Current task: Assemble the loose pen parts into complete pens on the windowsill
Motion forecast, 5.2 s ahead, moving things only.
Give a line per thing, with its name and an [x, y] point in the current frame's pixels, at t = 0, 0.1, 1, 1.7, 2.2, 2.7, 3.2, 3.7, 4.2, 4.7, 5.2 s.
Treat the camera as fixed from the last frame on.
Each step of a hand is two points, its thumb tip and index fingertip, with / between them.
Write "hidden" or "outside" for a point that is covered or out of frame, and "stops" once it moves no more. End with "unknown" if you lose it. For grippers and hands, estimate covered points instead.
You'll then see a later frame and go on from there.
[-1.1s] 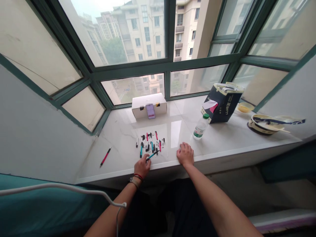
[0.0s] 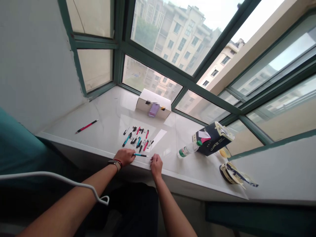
right hand: [156, 155]/[152, 159] [149, 153]/[145, 161] [147, 150]/[145, 159] [145, 151]/[144, 159] [144, 152]/[144, 158] [144, 154]/[143, 155] [146, 150]/[145, 156] [145, 151]/[144, 157] [144, 153]/[144, 156] [146, 151]/[144, 157] [144, 153]/[144, 157]

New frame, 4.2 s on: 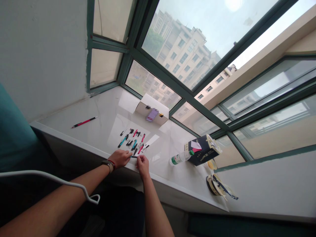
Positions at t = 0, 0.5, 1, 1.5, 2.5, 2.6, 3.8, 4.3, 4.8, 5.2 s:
right hand: [138, 156]/[138, 159] [141, 154]/[138, 160] [138, 156]/[138, 160] [138, 157]/[137, 159] [141, 157]/[141, 156] [142, 157]/[142, 155] [148, 147]/[146, 145] [153, 155]/[152, 156] [136, 153]/[135, 161] [136, 152]/[134, 162]

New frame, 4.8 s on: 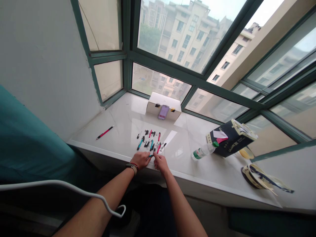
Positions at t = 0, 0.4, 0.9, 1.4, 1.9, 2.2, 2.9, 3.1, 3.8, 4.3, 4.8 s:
black pen grip sleeve: hidden hidden hidden hidden hidden hidden hidden hidden [157, 156] [166, 157] [161, 158]
right hand: [154, 152]/[155, 161] [154, 152]/[155, 161] [154, 153]/[154, 161] [154, 153]/[155, 161] [152, 156]/[154, 158] [153, 155]/[154, 160] [153, 156]/[155, 157] [154, 154]/[155, 159] [158, 156]/[159, 156] [168, 156]/[167, 158] [164, 157]/[163, 158]

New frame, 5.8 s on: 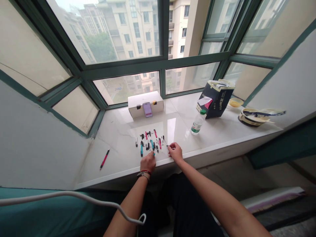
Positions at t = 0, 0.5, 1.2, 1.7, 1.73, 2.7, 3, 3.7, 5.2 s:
black pen grip sleeve: [168, 145] [165, 144] [166, 145] [166, 145] [165, 145] [166, 146] [166, 145] [166, 145] [163, 138]
right hand: [168, 147]/[170, 147] [167, 148]/[165, 147] [164, 148]/[165, 148] [163, 147]/[164, 149] [163, 147]/[164, 149] [166, 144]/[167, 146] [164, 146]/[165, 147] [162, 150]/[162, 150] [160, 143]/[160, 146]

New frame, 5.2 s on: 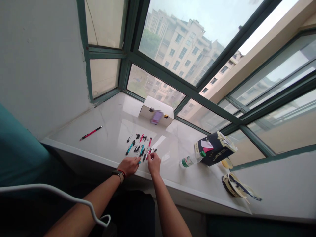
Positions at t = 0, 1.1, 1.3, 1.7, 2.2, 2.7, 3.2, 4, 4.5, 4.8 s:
teal pen: [139, 161] [128, 157] [128, 156] [129, 157] [130, 155] stops
black pen grip sleeve: [155, 151] [153, 161] stops
left hand: [138, 164]/[139, 161] [127, 148]/[132, 149] [127, 148]/[132, 149] [129, 149]/[133, 149] [134, 151]/[135, 155] [133, 149]/[134, 158] [132, 147]/[132, 155] [134, 149]/[133, 156] [133, 149]/[133, 157] [134, 149]/[131, 160]
right hand: [150, 154]/[149, 157] [163, 167]/[164, 163] [163, 167]/[164, 163] [163, 167]/[164, 163] [163, 167]/[164, 163] [153, 166]/[150, 169] [138, 155]/[130, 163] [137, 156]/[131, 163] [137, 156]/[133, 162] [138, 157]/[135, 162]

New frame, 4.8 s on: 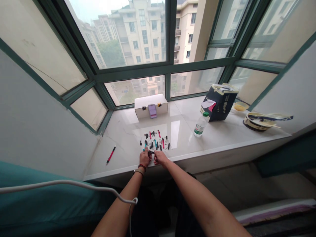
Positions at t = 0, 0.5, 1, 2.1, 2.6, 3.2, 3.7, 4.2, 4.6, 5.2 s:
teal pen: [149, 152] [149, 151] [150, 151] [149, 151] [149, 152] [149, 151] [149, 151] [149, 151] [143, 148] [144, 148]
left hand: [147, 147]/[151, 156] [148, 147]/[150, 153] [147, 148]/[146, 151] [145, 148]/[146, 152] [144, 147]/[145, 152] [144, 148]/[145, 153] [144, 147]/[145, 153] [144, 148]/[145, 153] [140, 149]/[140, 151] [140, 148]/[141, 151]

